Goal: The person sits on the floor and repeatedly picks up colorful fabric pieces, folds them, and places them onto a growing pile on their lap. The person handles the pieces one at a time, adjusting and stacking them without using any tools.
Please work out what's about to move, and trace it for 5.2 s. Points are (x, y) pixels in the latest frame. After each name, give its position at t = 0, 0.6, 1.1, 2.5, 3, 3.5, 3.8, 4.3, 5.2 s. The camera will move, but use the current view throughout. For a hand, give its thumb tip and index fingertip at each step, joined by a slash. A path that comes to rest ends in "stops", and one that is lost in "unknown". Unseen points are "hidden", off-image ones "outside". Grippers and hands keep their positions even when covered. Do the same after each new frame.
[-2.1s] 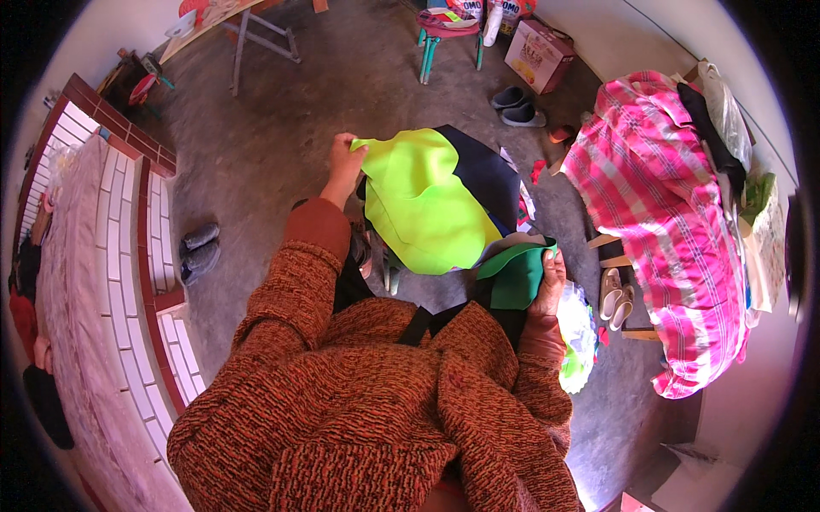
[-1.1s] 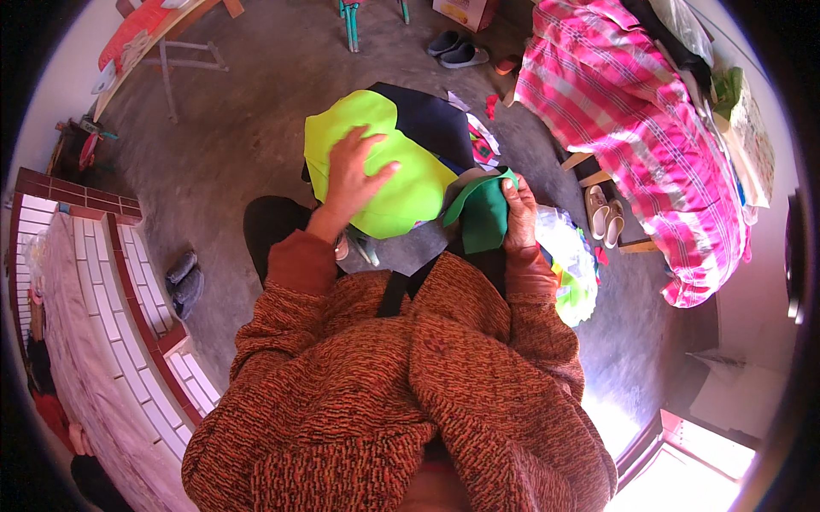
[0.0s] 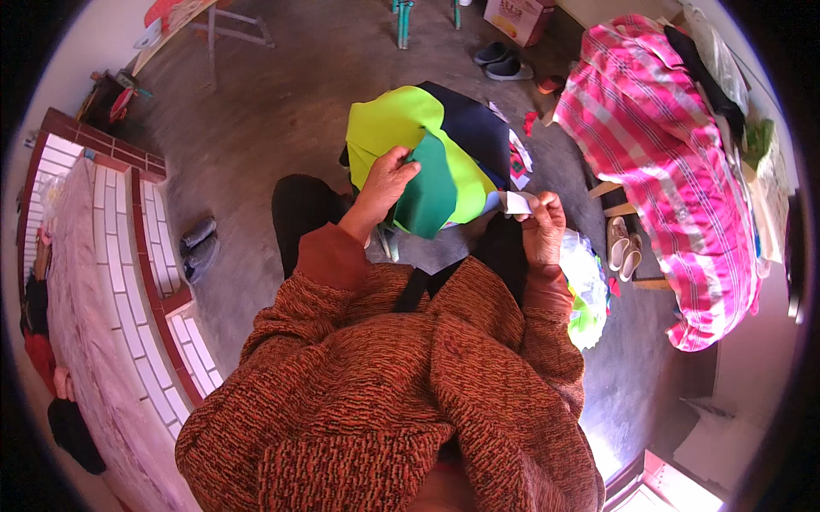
dark green fabric piece: (427, 187) (394, 175) (397, 184) (373, 157) stops
light gray fabric piece: (515, 202) (514, 203) (515, 203) (504, 203) (464, 181) (451, 164) (449, 164) (457, 161) (457, 161)
left hand: (421, 166)/(420, 159) (375, 157)/(374, 138) (375, 173)/(367, 159) (502, 225)/(505, 193) (468, 153)/(472, 146) (459, 132)/(456, 123) (449, 121)/(447, 99) (459, 164)/(465, 137) (450, 164)/(457, 139)
right hand: (536, 201)/(541, 201) (537, 200)/(541, 200) (538, 200)/(540, 201) (531, 201)/(524, 194) (537, 198)/(527, 189) (538, 200)/(530, 192) (536, 200)/(528, 192) (544, 203)/(537, 193) (529, 313)/(527, 313)

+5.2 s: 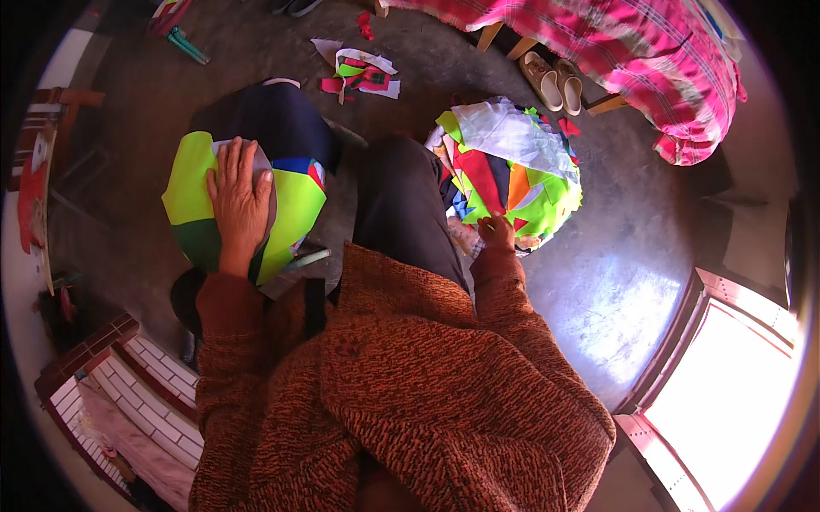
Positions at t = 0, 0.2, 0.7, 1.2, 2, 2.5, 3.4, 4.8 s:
orange fabric piece: (518, 186) (518, 186) (518, 186) (518, 186) (518, 186) (523, 179) (526, 196) (331, 185)
small navy fabric piece: (500, 177) (500, 177) (500, 177) (500, 177) (501, 172) (504, 172) (511, 207) (319, 269)
right hand: (491, 214)/(491, 215) (482, 201)/(484, 196) (495, 202)/(496, 198) (511, 203)/(502, 200) (519, 195)/(513, 196) (530, 192)/(524, 193) (527, 204)/(526, 206) (381, 181)/(366, 153)

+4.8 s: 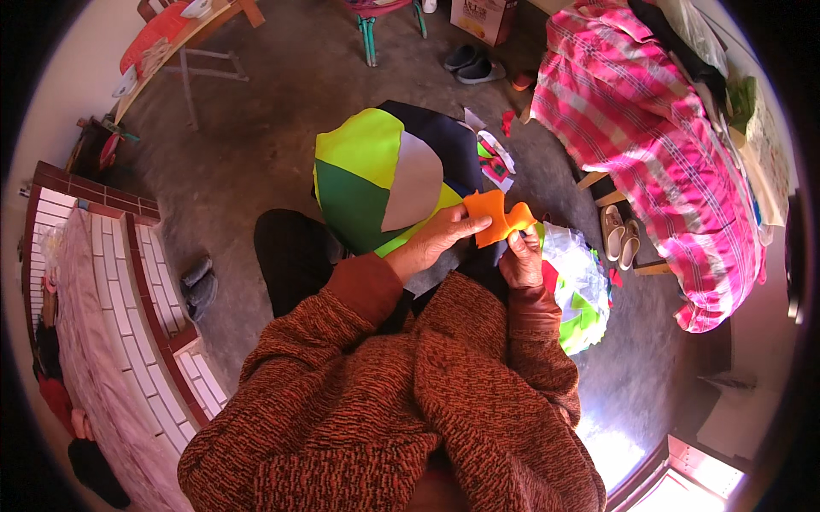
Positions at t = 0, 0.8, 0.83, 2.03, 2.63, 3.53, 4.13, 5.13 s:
orange fabric piece: (495, 216) (476, 192) (473, 190) (403, 117) (401, 119) (391, 118) stops
small navy fabric piece: (482, 257) (461, 236) (460, 233) (402, 148) (405, 148) (416, 175) (430, 128) (437, 140)
left hand: (487, 218)/(493, 211) (467, 198)/(468, 179) (465, 195)/(466, 176) (397, 132)/(379, 100) (391, 145)/(373, 113) (406, 174)/(409, 153) (425, 146)/(411, 125) (453, 177)/(451, 155)
right hand: (514, 235)/(510, 212) (505, 217)/(506, 202) (505, 217)/(506, 200) (498, 219)/(496, 201) (496, 218)/(490, 204) stops

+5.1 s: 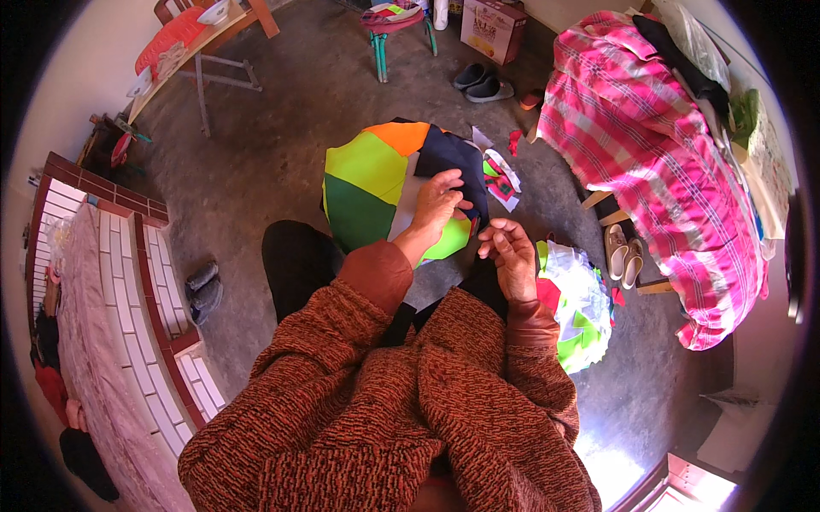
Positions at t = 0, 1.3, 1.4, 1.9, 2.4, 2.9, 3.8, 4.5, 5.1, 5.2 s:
red fabric piece: (547, 294) (547, 294) (547, 294) (545, 300) (517, 319) (587, 283) (452, 214) (449, 215) stops
left hand: (460, 194)/(459, 173) (457, 201)/(458, 171) (457, 202)/(458, 171) (455, 206)/(458, 173) (456, 203)/(460, 173) (471, 207)/(467, 174) (437, 239)/(431, 221) (424, 244)/(423, 223) (410, 240)/(407, 228) (409, 239)/(407, 228)
right hand: (500, 234)/(494, 222) (537, 323)/(538, 319) (530, 329)/(536, 329) (531, 326)/(541, 328) (505, 335)/(503, 336) (595, 284)/(588, 280) (454, 229)/(443, 227) (440, 233)/(427, 255) (403, 291)/(410, 312) (403, 293)/(410, 314)

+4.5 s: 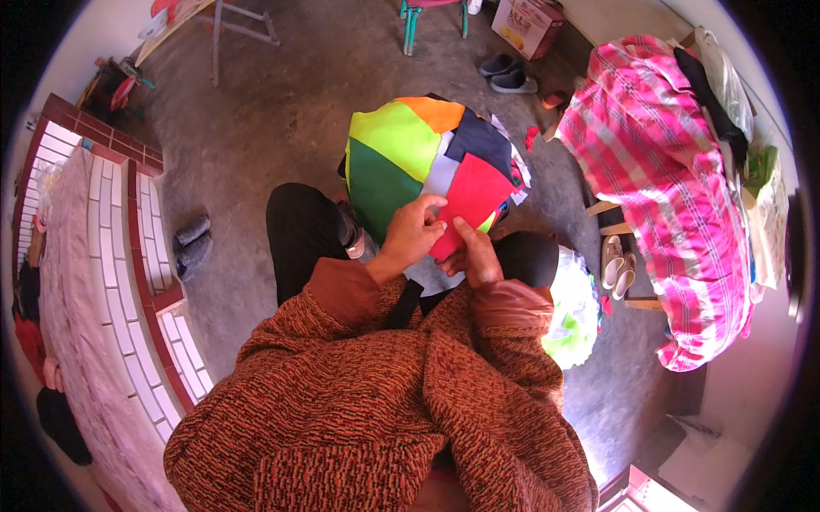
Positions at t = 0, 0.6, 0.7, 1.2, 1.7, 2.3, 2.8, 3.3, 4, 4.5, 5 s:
left hand: (441, 226)/(442, 205) (427, 220)/(426, 208) (427, 219)/(426, 207) (460, 201)/(461, 168) (472, 210)/(474, 168) (466, 211)/(474, 169) unknown
right hand: (460, 218)/(441, 237) (418, 273)/(419, 294) (419, 275)/(419, 296) (418, 267)/(411, 284) (563, 243)/(551, 230) (526, 320)/(521, 315) (521, 311)/(512, 306) (530, 302)/(525, 300) (541, 300)/(537, 300) (544, 296)/(539, 297) (541, 334)/(540, 329)

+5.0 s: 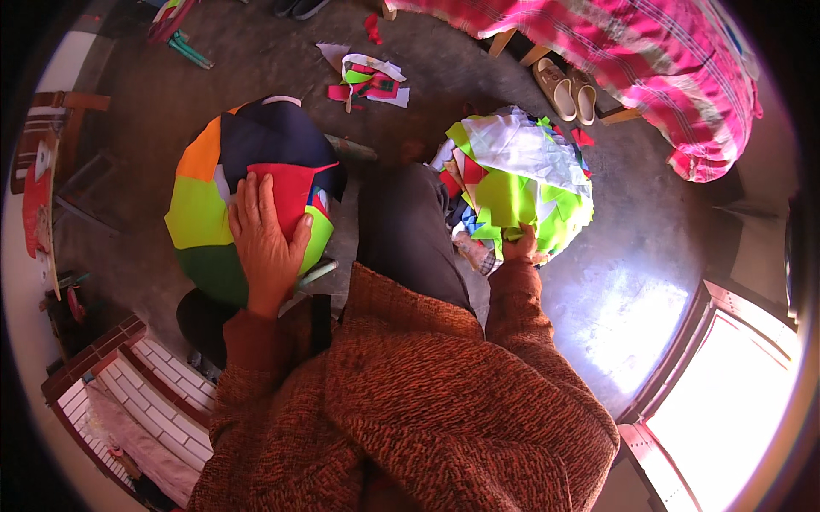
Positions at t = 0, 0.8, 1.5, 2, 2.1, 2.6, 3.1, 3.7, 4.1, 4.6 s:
neon yellow fabric piece: (502, 202) (402, 189) (360, 205) (343, 199) (308, 203) (221, 154) stops
neon yellow fabric piece: (523, 205) (453, 153) (403, 225) (452, 195) (449, 187) (439, 188) (439, 186) (426, 193) (226, 137) (264, 117)
left hand: (306, 216)/(270, 175) (302, 218)/(254, 187) (361, 216)/(353, 206) (302, 184)/(301, 183) (287, 156)/(284, 151) (191, 165)/(190, 167) (201, 170)/(181, 159) (244, 198)/(225, 181) stops
right hand: (525, 219)/(522, 213) (445, 199)/(433, 160) (376, 235)/(368, 221) (453, 206)/(466, 184) (472, 190)/(468, 174) (457, 188)/(455, 164) (456, 188)/(453, 165) (436, 195)/(436, 174) (221, 144)/(229, 114) (281, 127)/(280, 119)

